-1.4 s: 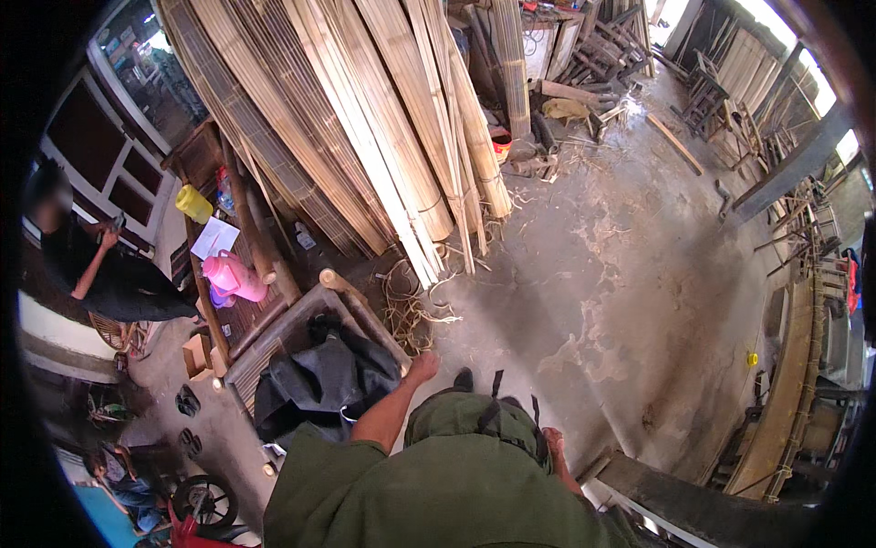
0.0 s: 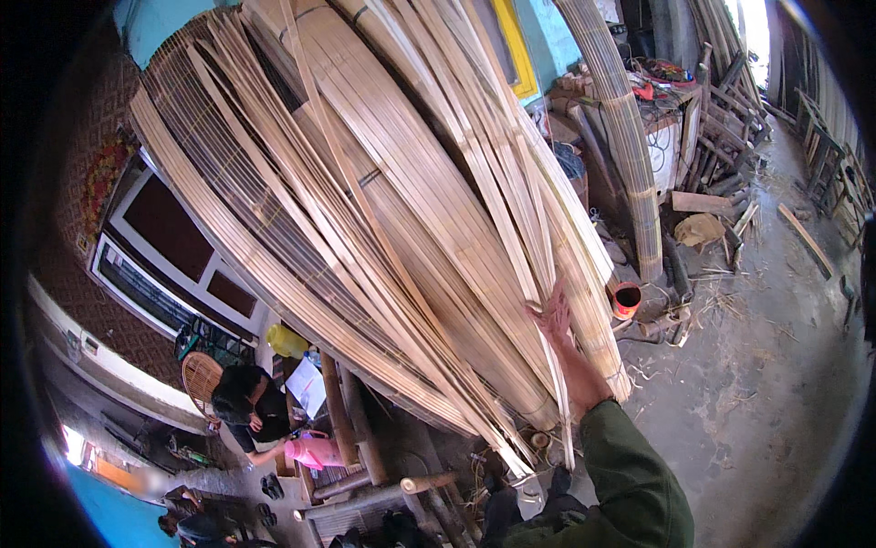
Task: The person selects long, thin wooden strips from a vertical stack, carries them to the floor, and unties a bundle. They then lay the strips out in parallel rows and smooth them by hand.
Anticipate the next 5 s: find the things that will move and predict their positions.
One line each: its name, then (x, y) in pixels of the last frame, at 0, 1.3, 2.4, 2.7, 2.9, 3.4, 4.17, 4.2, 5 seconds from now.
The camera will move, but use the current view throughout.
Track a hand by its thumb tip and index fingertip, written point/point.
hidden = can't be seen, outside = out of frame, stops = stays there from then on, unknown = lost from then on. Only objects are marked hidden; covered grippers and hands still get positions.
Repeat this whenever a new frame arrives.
small bundle of wide bamboo strips: (509, 192) (540, 205) (649, 210) (719, 262) (766, 323) (776, 470) (715, 468) (715, 458) hidden
left hand: (459, 505)/(460, 507) (473, 428)/(469, 422) (643, 320)/(639, 305) (679, 328)/(685, 315) (715, 343)/(724, 333) (751, 364)/(745, 351) (744, 322)/(746, 315) (745, 304)/(746, 302) (759, 537)/(758, 530)
right hand: (527, 308)/(565, 277) (563, 322)/(571, 297) (634, 374)/(624, 353) (655, 395)/(645, 371) (672, 409)/(666, 380) (715, 514)/(716, 499) outside outside outside

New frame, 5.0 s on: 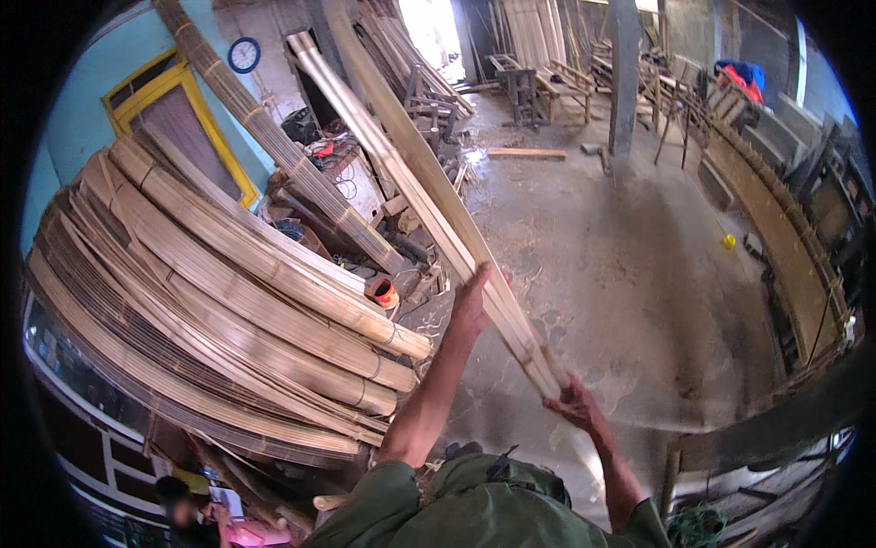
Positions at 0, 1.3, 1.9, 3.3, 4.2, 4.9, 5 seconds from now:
small bundle of wide bamboo strips: (458, 240) (477, 319) (475, 304) (426, 256) (351, 209) (401, 166) (399, 164)
left hand: (486, 265)/(492, 268) (492, 335)/(498, 334) (475, 327)/(490, 320) (467, 297)/(475, 297) (376, 221)/(393, 215) (386, 153)/(391, 158) (382, 149)/(384, 153)
right hand: (545, 402)/(554, 373) (559, 416)/(553, 429) (560, 406)/(560, 422) (529, 371)/(524, 378) (470, 314)/(474, 287) (503, 222)/(506, 210) (516, 220)/(518, 213)

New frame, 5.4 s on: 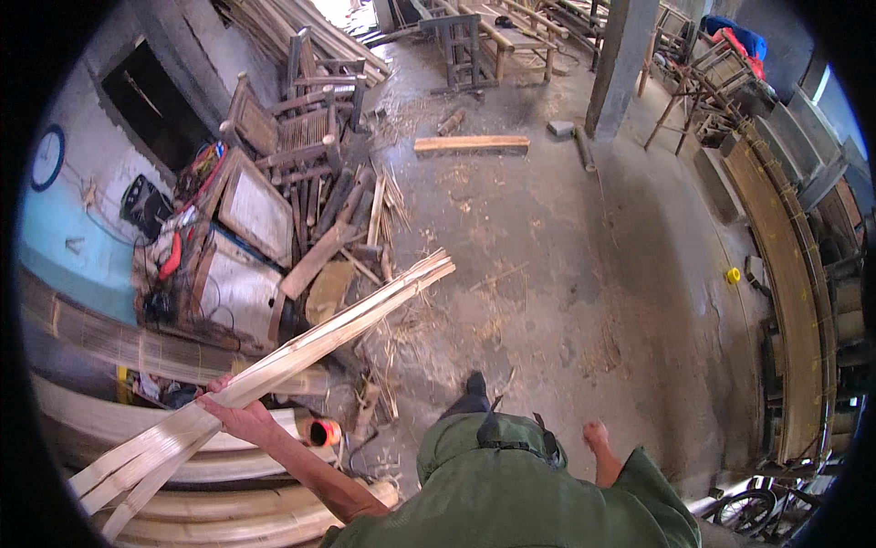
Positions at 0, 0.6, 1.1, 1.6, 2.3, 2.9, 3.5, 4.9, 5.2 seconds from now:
small bundle of wide bamboo strips: (260, 377) (267, 171) (287, 98) (298, 45) (325, 9) (323, 0) outside (303, 25) (299, 33)
left hand: (198, 398)/(204, 389) (227, 160)/(238, 159) (265, 83)/(265, 85) (289, 34)/(289, 34) (327, 1)/(326, 4) outside/(333, 0) outside (323, 26)/(319, 33) (321, 33)/(312, 44)
right hand: (586, 425)/(585, 431) (525, 295)/(527, 304) (438, 127)/(441, 134) (475, 168)/(475, 174) (396, 42)/(395, 45) (390, 37)/(389, 40) (382, 33)/(382, 36) (394, 42)/(397, 43) (396, 36)/(399, 38)

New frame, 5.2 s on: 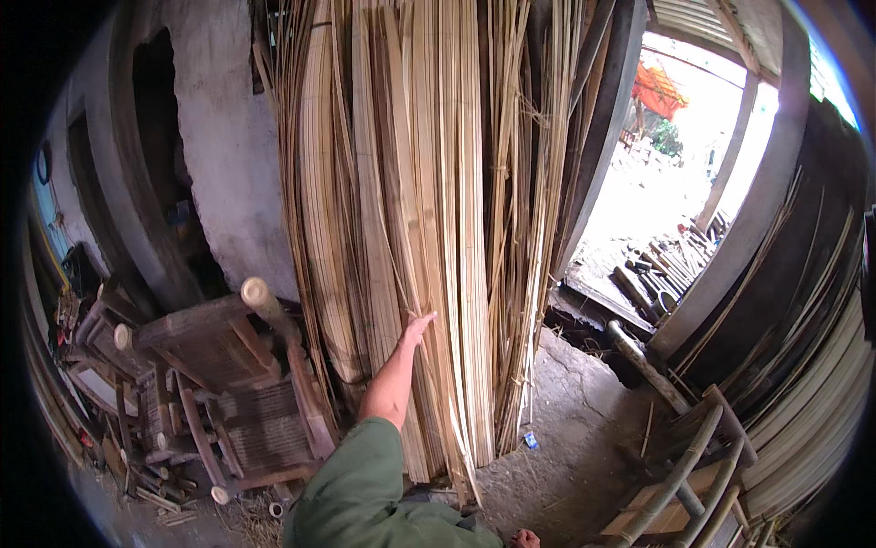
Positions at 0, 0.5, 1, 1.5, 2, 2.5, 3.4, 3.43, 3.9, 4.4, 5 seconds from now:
small bundle of wide bamboo strips: (416, 247) (406, 286) hidden hidden hidden hidden hidden hidden hidden hidden hidden
left hand: (440, 313)/(404, 309) (422, 359)/(394, 344) (335, 515)/(334, 517) (327, 539)/(333, 542) outside outside unknown
right hand: (517, 526)/(515, 533) (507, 529)/(506, 533) (455, 481)/(459, 482) (368, 443)/(368, 444) (305, 473)/(309, 473) (230, 510)/(236, 512) unknown

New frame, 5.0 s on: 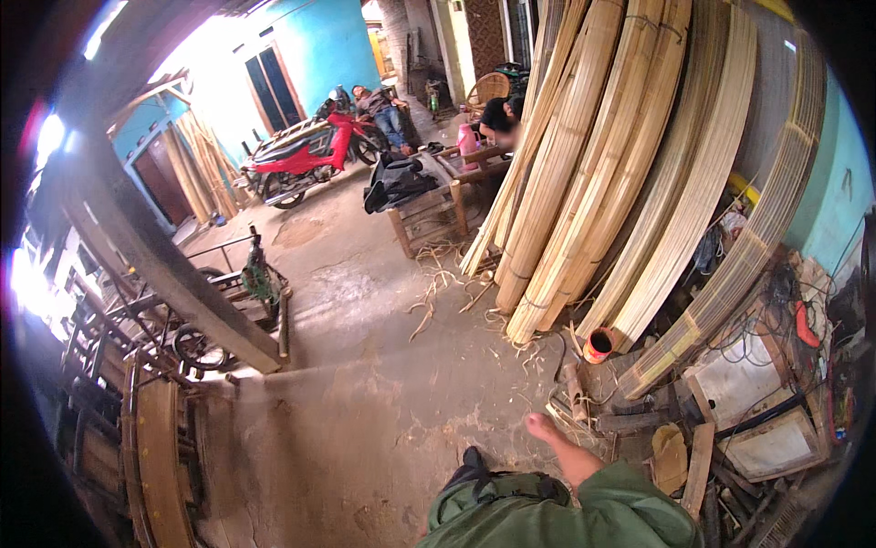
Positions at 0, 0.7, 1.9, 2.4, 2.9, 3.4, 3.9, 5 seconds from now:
tied bundle of long thin bamboo strips: (527, 151) (527, 151) (527, 151) (565, 108) (506, 78) (532, 68) (620, 182) (528, 487)
left hand: (437, 507)/(439, 506) (431, 304)/(434, 306) (534, 142)/(540, 152) (497, 179)/(497, 175) (458, 177)/(463, 176) (458, 190)/(475, 191) (495, 207)/(509, 216) (461, 294)/(465, 296)
right hand: (524, 421)/(528, 422) (545, 337)/(547, 341) (539, 128)/(554, 135) (504, 147)/(519, 152) (457, 145)/(471, 151) (447, 164)/(467, 170) (481, 176)/(503, 192) (513, 457)/(512, 447)

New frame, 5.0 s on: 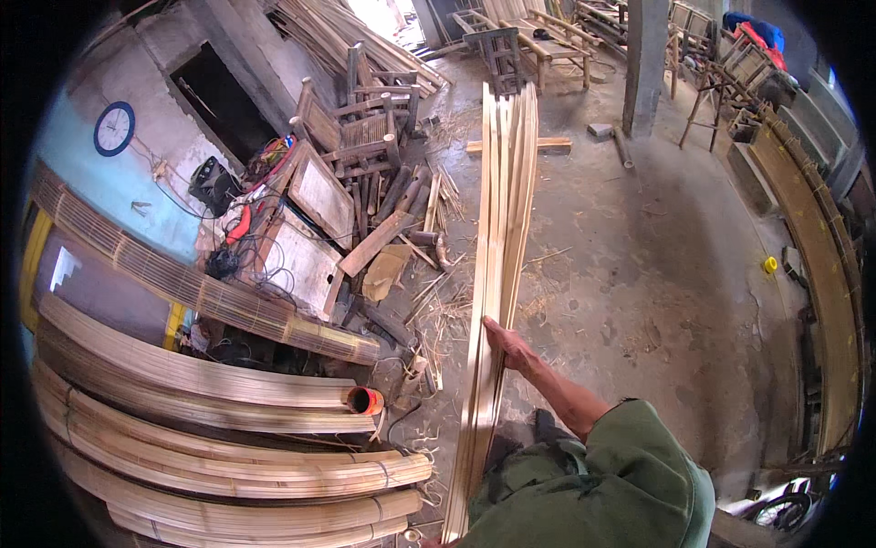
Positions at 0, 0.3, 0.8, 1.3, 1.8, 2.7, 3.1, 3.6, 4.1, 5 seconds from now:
tied bundle of long thin bamboo strips: (495, 301) (500, 292) (468, 292) (493, 308) (501, 342) (509, 335) stops
left hand: (452, 510)/(452, 511) (462, 482)/(460, 486) (463, 382)/(455, 390) (485, 368)/(478, 382) (467, 464)/(488, 476) (469, 477)/(469, 480) (527, 487)/(524, 491) (512, 522)/(509, 522) (588, 509)/(584, 508) (739, 404)/(735, 407)
right hand: (486, 319)/(484, 331) (487, 299)/(483, 312) (501, 301)/(509, 302) (474, 395)/(470, 415) (495, 390)/(491, 401) (666, 501)/(665, 503) (636, 483)/(636, 480) (628, 524)/(628, 520) outside (747, 513)/(742, 514)

